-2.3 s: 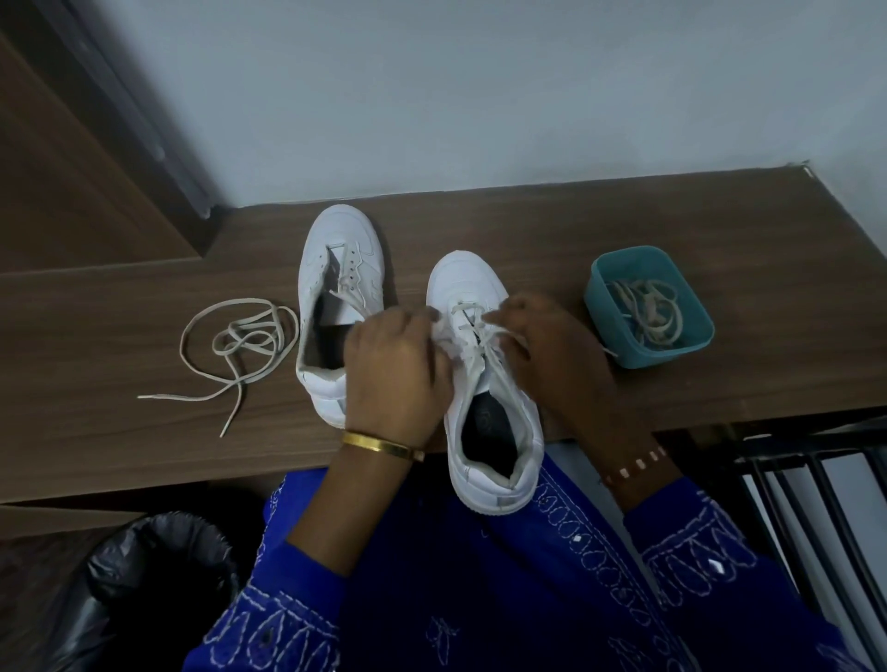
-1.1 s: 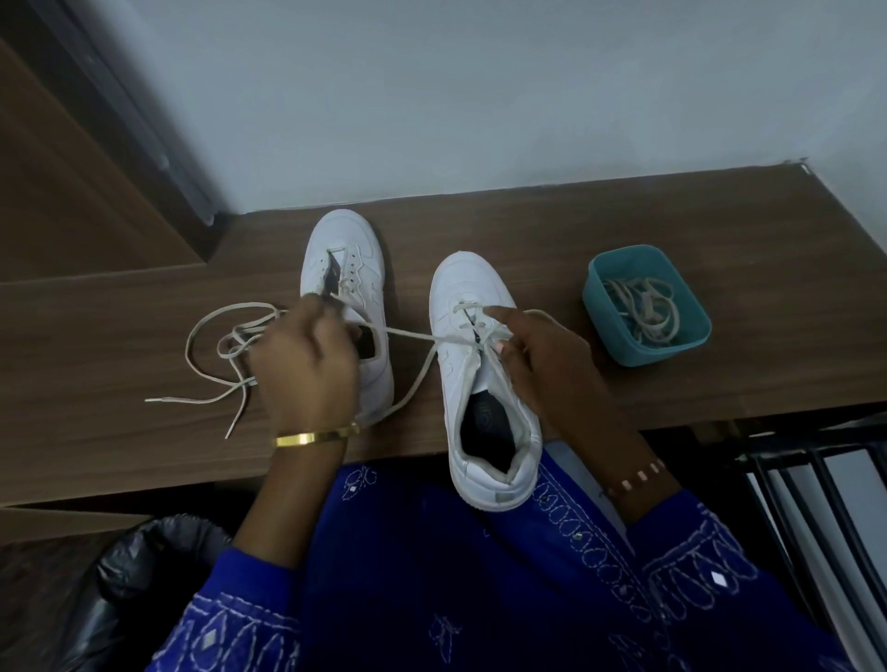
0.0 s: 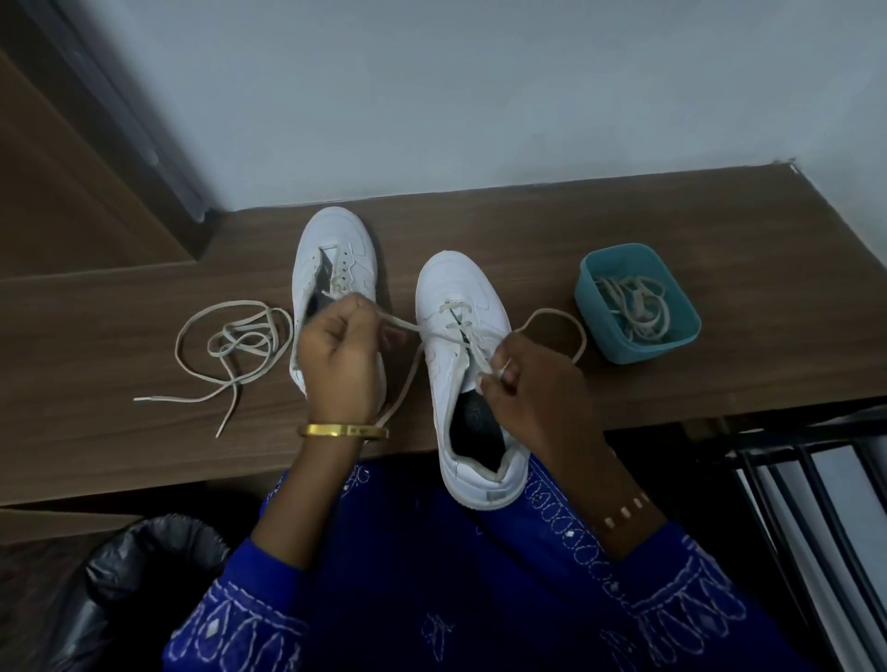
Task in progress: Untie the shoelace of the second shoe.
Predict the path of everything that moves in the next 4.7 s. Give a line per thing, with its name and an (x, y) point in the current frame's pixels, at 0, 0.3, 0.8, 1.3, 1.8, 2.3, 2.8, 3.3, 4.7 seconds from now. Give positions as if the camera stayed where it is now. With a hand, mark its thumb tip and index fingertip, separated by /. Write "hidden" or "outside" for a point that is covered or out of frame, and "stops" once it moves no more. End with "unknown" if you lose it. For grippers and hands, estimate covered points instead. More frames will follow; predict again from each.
off-white shoelace: (441, 337) (428, 342) (461, 327) (461, 327) (461, 328) (462, 318) (465, 325) stops
left hand: (376, 305)/(392, 337) (274, 286)/(289, 329) (460, 361)/(453, 323) (444, 366)/(444, 339) (444, 322)/(455, 310) (450, 319)/(450, 313) (428, 317)/(433, 344) (441, 334)/(442, 332) (382, 323)/(395, 334)
right hand: (479, 369)/(493, 363) (499, 362)/(510, 368) (509, 355)/(505, 354) (494, 355)/(499, 347) (478, 310)/(473, 313) (478, 314)/(470, 304) (519, 304)/(508, 306) (481, 313)/(476, 318) (520, 297)/(515, 300)

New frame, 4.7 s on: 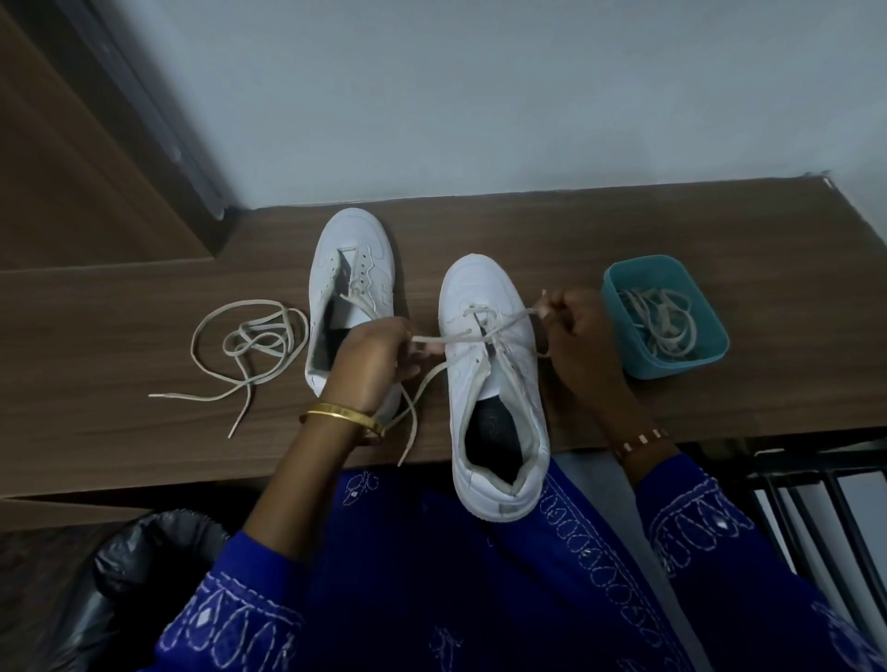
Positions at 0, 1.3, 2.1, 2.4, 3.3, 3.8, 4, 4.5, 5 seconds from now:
off-white shoelace: (484, 337) (486, 339) (485, 335) (484, 343) (491, 340) (497, 324) (495, 321) (493, 328) (510, 328)
left hand: (400, 329)/(414, 342) (483, 346)/(480, 345) (472, 341)/(468, 332) (465, 343)/(467, 341) (478, 338)/(475, 337) (407, 304)/(408, 325) (459, 344)/(451, 330) (503, 363)/(483, 368) (470, 357)/(458, 389)
right hand: (541, 307)/(537, 310) (504, 325)/(500, 339) (507, 333)/(493, 336) (504, 325)/(500, 327) (512, 325)/(504, 327) (561, 290)/(553, 283) (517, 323)/(499, 287) (526, 335)/(519, 339) (575, 285)/(578, 261)

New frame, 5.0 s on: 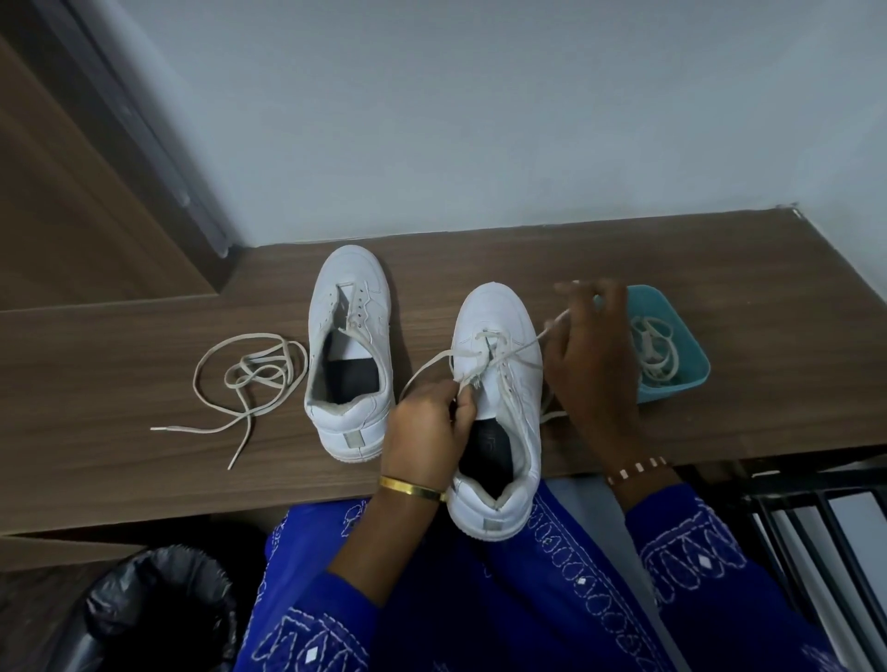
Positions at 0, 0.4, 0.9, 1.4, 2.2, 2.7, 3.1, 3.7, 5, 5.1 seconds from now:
off-white shoelace: (500, 358) (485, 359) (538, 336) (487, 344) (488, 342) (484, 344) (493, 340) (491, 333) (494, 348) (494, 348)
left hand: (462, 386)/(452, 417) (456, 390)/(445, 426) (457, 393)/(447, 426) (433, 387)/(440, 379) (473, 337)/(480, 337) (469, 333)/(474, 333) (475, 337)/(480, 325) (474, 330)/(483, 334) (472, 337)/(484, 336) (480, 334)/(485, 337)
right hand: (560, 316)/(562, 293) (491, 358)/(497, 372) (561, 313)/(561, 309) (522, 372)/(523, 363) (504, 335)/(493, 333) (498, 332)/(501, 345) (505, 329)/(501, 324) (505, 322)/(503, 325) (507, 355)/(483, 330) (501, 353)/(483, 337)

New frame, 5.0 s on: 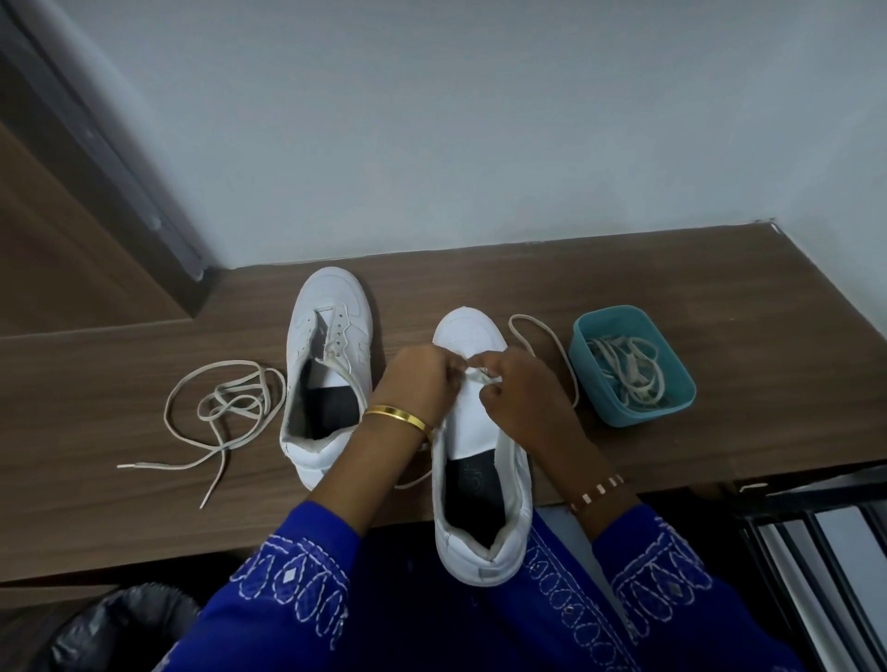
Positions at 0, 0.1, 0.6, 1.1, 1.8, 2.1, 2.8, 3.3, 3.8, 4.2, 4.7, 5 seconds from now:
off-white shoelace: (477, 374) (477, 374) (534, 326) (465, 374) (489, 358) (492, 357) (469, 378) (485, 353) (539, 339) (481, 370) (487, 369) (474, 368)
left hand: (454, 364)/(466, 362) (462, 360)/(468, 362) (445, 362)/(452, 365) (445, 361)/(448, 364) (450, 374)/(458, 369) (457, 375)/(463, 367) (453, 373)/(457, 369) (454, 371)/(455, 362) (452, 371)/(452, 357) (455, 372)/(472, 362) (464, 374)/(468, 362) (441, 360)/(432, 380)
right hand: (490, 381)/(465, 355) (484, 379)/(466, 362) (464, 374)/(464, 369) (473, 370)/(465, 369) (514, 337)/(500, 343) (518, 326)/(507, 333) (483, 361)/(480, 371) (516, 335)/(498, 306) (638, 217)/(630, 234) (485, 368)/(498, 367) (516, 401)/(507, 391) (518, 404)/(513, 399)

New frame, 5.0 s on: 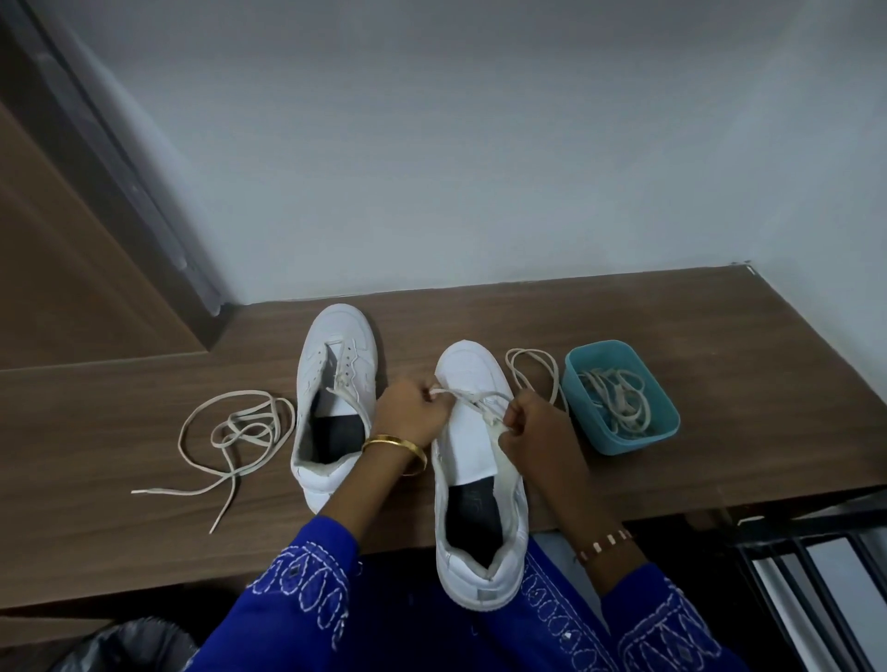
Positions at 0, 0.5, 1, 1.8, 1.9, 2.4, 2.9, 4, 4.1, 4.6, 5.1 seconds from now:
off-white shoelace: (474, 398) (461, 400) (482, 401) (484, 399) (485, 403) (457, 397) (483, 402) (480, 401) (486, 403) (475, 402) (447, 405)
left hand: (443, 390)/(435, 408) (385, 380)/(404, 356) (459, 394)/(460, 386) (461, 382)/(460, 364) (461, 394)/(465, 389) (382, 351)/(394, 375) (459, 394)/(466, 373) (440, 402)/(444, 377) (461, 409)/(468, 396) (443, 398)/(451, 400) (383, 382)/(386, 361)

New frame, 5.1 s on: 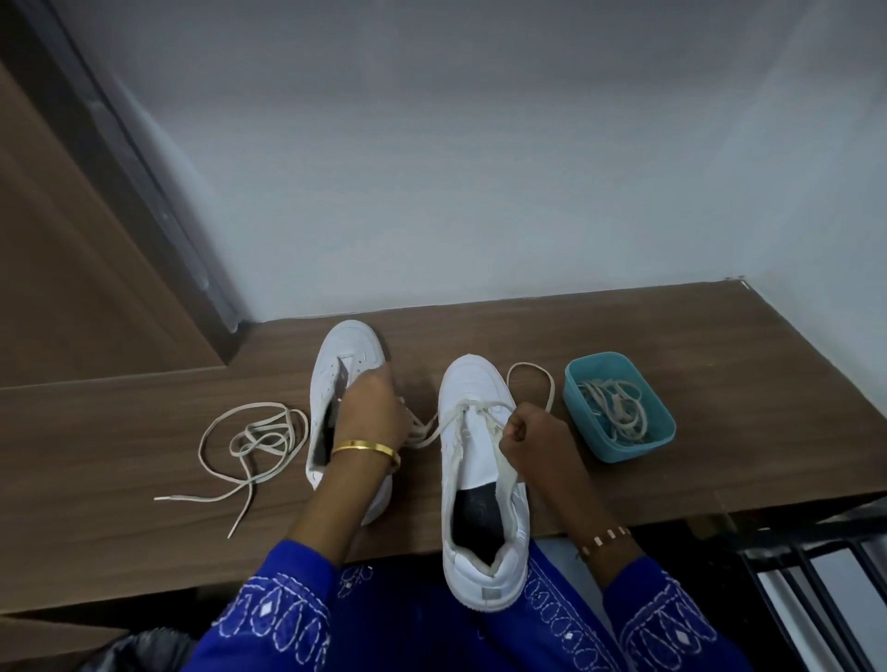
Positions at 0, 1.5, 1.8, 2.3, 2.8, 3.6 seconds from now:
off-white shoelace: (453, 413) (473, 410) (479, 400) (489, 358) stops
left hand: (393, 391)/(395, 372) (471, 408)/(460, 397) (475, 412)/(463, 401) (480, 416)/(465, 409) (494, 440)/(464, 404) (500, 459)/(468, 413)
right hand: (516, 429)/(511, 437) (488, 399)/(488, 408) (487, 383)/(483, 396) (481, 352)/(489, 359) (500, 283)/(487, 298) (469, 384)/(484, 366)

